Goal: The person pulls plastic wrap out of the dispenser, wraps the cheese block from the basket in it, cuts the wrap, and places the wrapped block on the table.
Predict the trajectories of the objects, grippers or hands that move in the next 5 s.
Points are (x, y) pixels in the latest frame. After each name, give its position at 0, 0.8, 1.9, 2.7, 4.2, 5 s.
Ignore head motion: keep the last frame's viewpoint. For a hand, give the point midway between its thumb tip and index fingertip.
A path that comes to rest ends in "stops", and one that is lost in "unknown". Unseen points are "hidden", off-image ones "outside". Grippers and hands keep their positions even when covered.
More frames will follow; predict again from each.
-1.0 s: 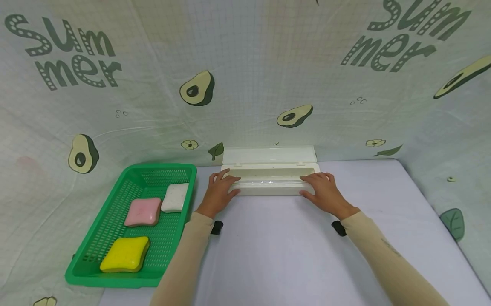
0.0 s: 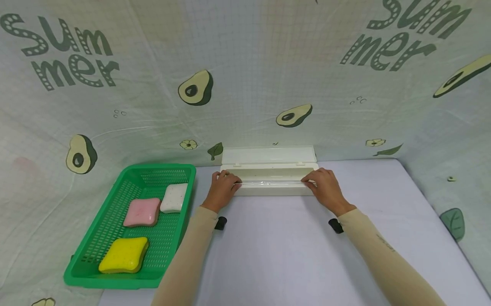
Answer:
clear plastic wrap: (272, 183) (273, 180) (282, 178) (279, 178) (274, 179) (274, 179)
left hand: (242, 185) (250, 185) (277, 177) (264, 175) (245, 175) (242, 181)

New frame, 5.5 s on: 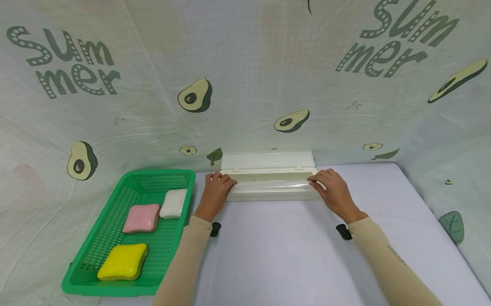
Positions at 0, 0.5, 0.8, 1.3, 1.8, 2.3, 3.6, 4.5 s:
left hand: (235, 186) (234, 184) (233, 186) (238, 185) (258, 188) (249, 187) (237, 184) (236, 183)
right hand: (314, 184) (316, 183) (316, 183) (315, 185) (314, 187) (315, 185) (322, 182) (324, 182)

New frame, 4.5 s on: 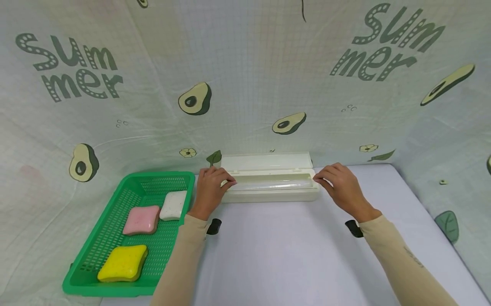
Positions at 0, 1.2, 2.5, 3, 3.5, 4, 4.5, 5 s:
left hand: (235, 184) (235, 184) (231, 178) (231, 175) (232, 174) (231, 173) (230, 171) (229, 168)
right hand: (321, 182) (326, 185) (334, 176) (337, 175) (341, 174) (344, 172) (347, 169) (350, 165)

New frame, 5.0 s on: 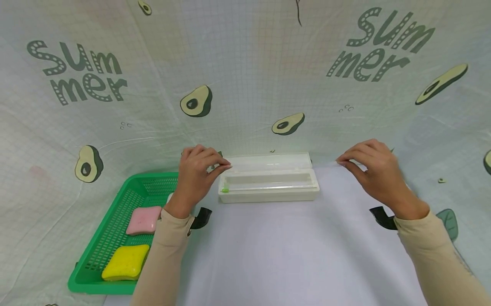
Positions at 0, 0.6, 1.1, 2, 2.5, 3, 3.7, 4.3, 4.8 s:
clear plastic wrap: (277, 173) (277, 171) (278, 170) (277, 166) (277, 164) (278, 162) (280, 188) (276, 234) (275, 238)
left hand: (229, 167) (229, 163) (228, 160) (225, 153) (224, 148) (223, 142) (224, 195) (241, 279) (241, 297)
right hand: (346, 163) (349, 158) (351, 154) (351, 144) (354, 138) (358, 134) (369, 196) (339, 279) (328, 294)

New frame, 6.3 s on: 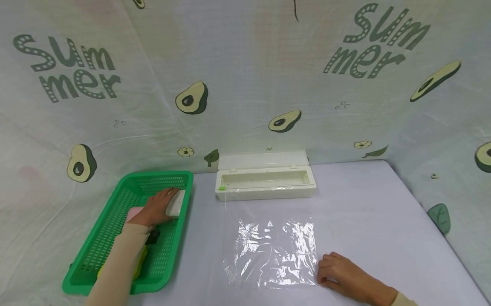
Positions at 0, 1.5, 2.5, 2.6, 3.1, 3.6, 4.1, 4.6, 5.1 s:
white cheese block: (174, 204) (170, 184) (239, 218) (248, 227) (271, 249) (276, 255) stops
left hand: (174, 206) (164, 185) (239, 220) (250, 229) (273, 251) (280, 257) (273, 253) (237, 288) (235, 281)

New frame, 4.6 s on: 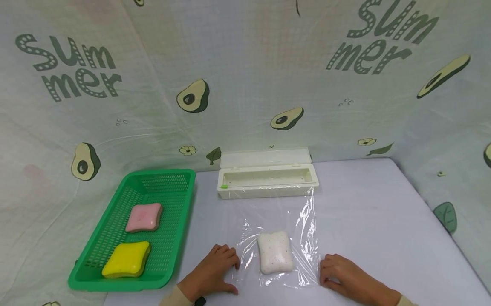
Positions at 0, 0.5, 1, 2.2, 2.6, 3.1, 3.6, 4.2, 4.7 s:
clear plastic wrap: (273, 238) (274, 237) (273, 230) (272, 223) (272, 214) (268, 211) (269, 208) stops
white cheese block: (275, 252) (275, 252) (275, 248) (275, 241) (274, 224) (268, 216) (268, 210) stops
left hand: (239, 287) (237, 280) (236, 264) (271, 254) (268, 228) (267, 208) (266, 214) (259, 198) (226, 186)
right hand: (324, 293) (325, 286) (320, 257) (283, 247) (280, 220) (275, 214) stops

